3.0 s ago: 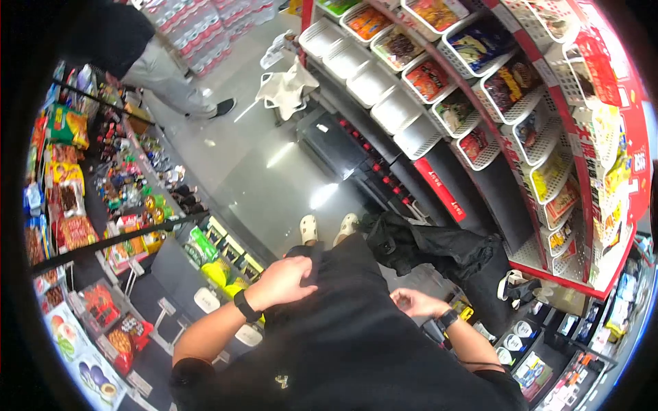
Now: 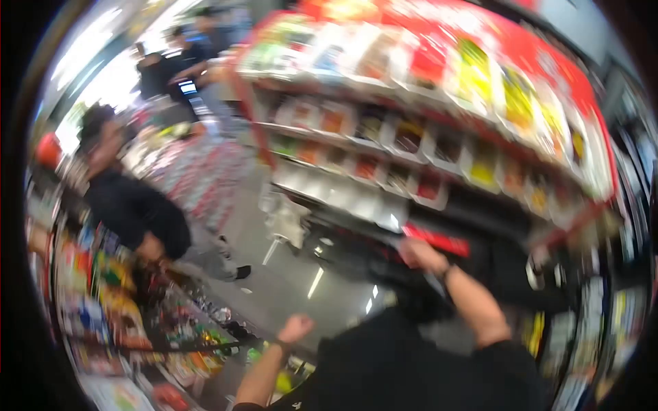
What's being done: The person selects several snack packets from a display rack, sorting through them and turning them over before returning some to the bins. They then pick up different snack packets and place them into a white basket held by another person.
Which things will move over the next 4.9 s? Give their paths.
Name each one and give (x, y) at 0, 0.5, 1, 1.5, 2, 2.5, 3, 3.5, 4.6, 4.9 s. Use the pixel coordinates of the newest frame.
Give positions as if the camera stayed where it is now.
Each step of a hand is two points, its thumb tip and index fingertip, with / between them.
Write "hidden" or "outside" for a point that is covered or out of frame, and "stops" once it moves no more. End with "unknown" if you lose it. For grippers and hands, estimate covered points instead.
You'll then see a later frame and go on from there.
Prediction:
left hand: (313, 325)/(309, 327) (482, 329)/(489, 323) (479, 324)/(484, 321) (312, 207)/(317, 209) (292, 216)/(297, 217) (295, 225)/(297, 228) (301, 342)/(302, 343) (315, 230)/(316, 229) (394, 301)/(400, 306) (401, 304)/(404, 309)
right hand: (405, 246)/(407, 254) (376, 219)/(376, 224) (385, 235)/(384, 238) (310, 295)/(306, 306) (289, 311)/(291, 322) (311, 324)/(307, 321) (414, 283)/(409, 286) (310, 293)/(309, 288) (335, 317)/(325, 322) (329, 316)/(320, 323)

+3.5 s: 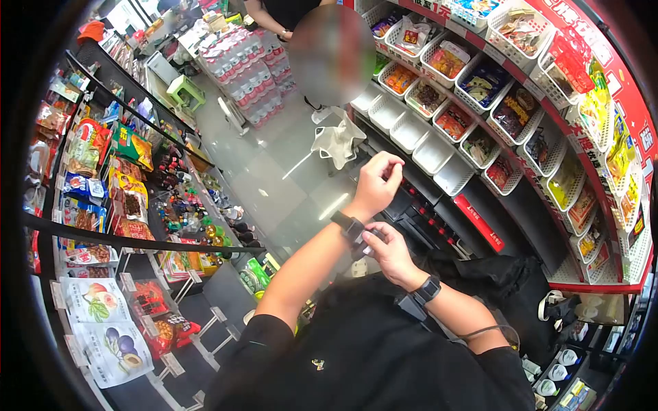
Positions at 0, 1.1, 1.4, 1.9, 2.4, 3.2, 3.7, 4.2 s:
stack of red snack packets: (601, 262) (601, 262) (601, 262) (601, 262) (601, 262) (601, 262) (597, 263) (608, 292)
left hand: (401, 166)/(402, 165) (467, 288)/(468, 295) (471, 293)/(469, 300) (395, 246)/(395, 243) (295, 291)/(293, 290) (347, 267)/(346, 269) (417, 286)/(411, 285) (563, 306)/(564, 303)
right hand: (365, 235)/(363, 228) (387, 276)/(371, 276) (374, 268)/(360, 272) (418, 248)/(413, 246) (453, 297)/(451, 299) (579, 287)/(580, 287) (600, 258)/(605, 252) (602, 302)/(606, 300)

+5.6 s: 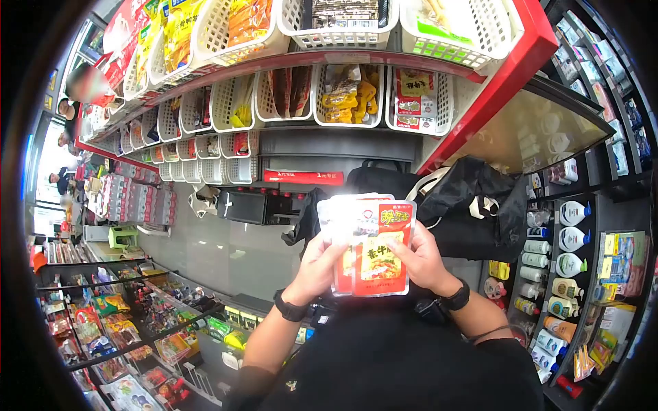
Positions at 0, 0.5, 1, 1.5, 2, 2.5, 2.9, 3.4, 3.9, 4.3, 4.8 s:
stack of red snack packets: (370, 248) (378, 246) (377, 236) (372, 233) (358, 232) (321, 237) (336, 209) (336, 209) (335, 239) (332, 231) (344, 234)
red snack packet: hidden hidden (413, 94) (413, 94) (413, 94) (400, 116) (387, 138) (353, 217) (371, 235) (359, 253) (380, 236)
left hand: (343, 241)/(353, 229) (350, 239)/(361, 225) (321, 230)/(345, 213) (347, 233)/(357, 215) (360, 234)/(357, 215) (317, 236)/(318, 223) (331, 208)/(334, 196) (348, 222)/(347, 199) (330, 230)/(335, 216) (331, 229)/(339, 219) (326, 228)/(341, 215)
right hand: (390, 243)/(384, 223) (402, 239)/(396, 218) (417, 230)/(410, 210) (421, 214)/(417, 214) (395, 198)/(397, 192) (402, 54)/(409, 40) (404, 167)/(394, 149) (372, 247)/(368, 229) (388, 205)/(391, 206) (367, 226)/(370, 219) (389, 209)/(392, 205)

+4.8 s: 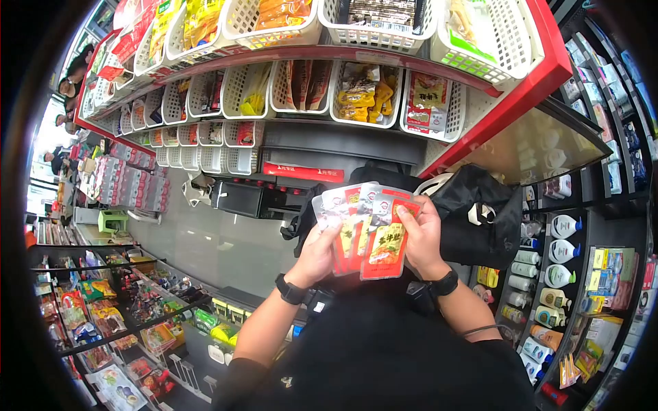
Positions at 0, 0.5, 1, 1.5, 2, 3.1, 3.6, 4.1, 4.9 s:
stack of red snack packets: (355, 230) (360, 235) (317, 234) (315, 225) (332, 239) (348, 266) (359, 238) (330, 241) (348, 225)
few red snack packets: (428, 100) (428, 100) (416, 101) (422, 118) (406, 178) (394, 225) hidden hidden hidden
red snack packet: hidden hidden hidden hidden (428, 102) (428, 102) (428, 102) (417, 102) (388, 212)
left hand: (338, 223)/(351, 211) (365, 235)/(363, 219) (316, 234)/(315, 220) (312, 225)/(312, 212) (326, 245)/(337, 211) (344, 279)/(347, 238) (358, 252)/(351, 221) (330, 250)/(296, 205) (339, 231)/(349, 201)
right hand: (400, 208)/(403, 205) (372, 216)/(375, 208) (420, 102)/(423, 75) (438, 122)/(439, 116) (431, 194)/(436, 182) (421, 219)/(421, 216) (385, 231)/(383, 232) (426, 93)/(425, 75) (389, 263)/(393, 267)

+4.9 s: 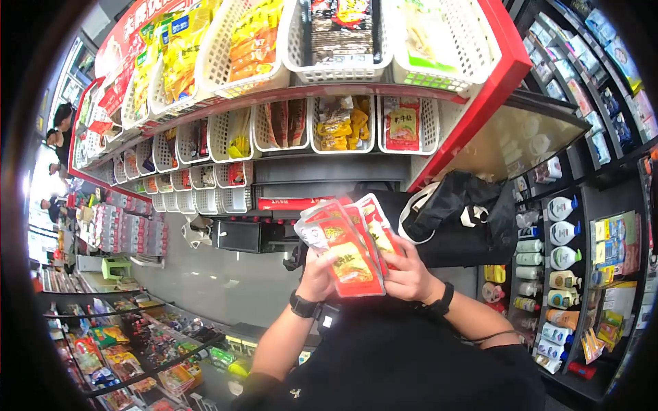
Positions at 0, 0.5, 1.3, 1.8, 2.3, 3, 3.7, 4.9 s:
stack of red snack packets: (342, 250) (354, 270) (345, 268) (349, 248) (320, 257) (293, 263) (344, 264) (283, 267)
red snack packet: (378, 232) (393, 239) (387, 229) hidden hidden hidden hidden hidden
red snack packet: (402, 125) (402, 125) (402, 125) (402, 125) (402, 125) (391, 128) (372, 252) hidden
left hand: (334, 257)/(341, 228) (351, 284)/(345, 245) (340, 281)/(332, 243) (352, 264)/(324, 223) (314, 257)/(310, 236) (289, 271)/(282, 243) (346, 276)/(335, 238) (280, 280)/(278, 252)
right hand: (387, 279)/(391, 282) (402, 236)/(396, 231) (411, 223)/(398, 224) (362, 258)/(363, 234) (360, 214)/(358, 190) (408, 119)/(401, 106) (369, 234)/(364, 223) (394, 103)/(392, 88)

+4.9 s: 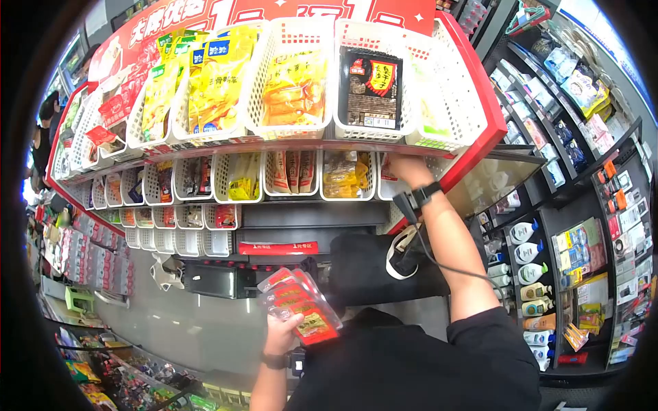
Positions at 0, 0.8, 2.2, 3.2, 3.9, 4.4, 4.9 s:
stack of red snack packets: (301, 305) (374, 279) (366, 281) (333, 304) (342, 284) (353, 303) (348, 303)
red snack packet: (389, 170) (436, 251) (418, 261) hidden hidden hidden hidden
red snack packet: hidden (402, 165) (402, 165) hidden (372, 265) (389, 289) (400, 271)
left hand: (302, 317)/(293, 292) (377, 299)/(367, 257) (373, 301)/(359, 266) (338, 316)/(327, 296) (342, 305)/(338, 270) (357, 325)/(337, 281) (353, 322)/(340, 291)
right hand: (389, 156)/(387, 143) (448, 256)/(447, 252) (433, 269)/(416, 260) (386, 169)/(386, 157) (387, 287)/(382, 275) (402, 289)/(393, 278) (407, 268)/(400, 261)

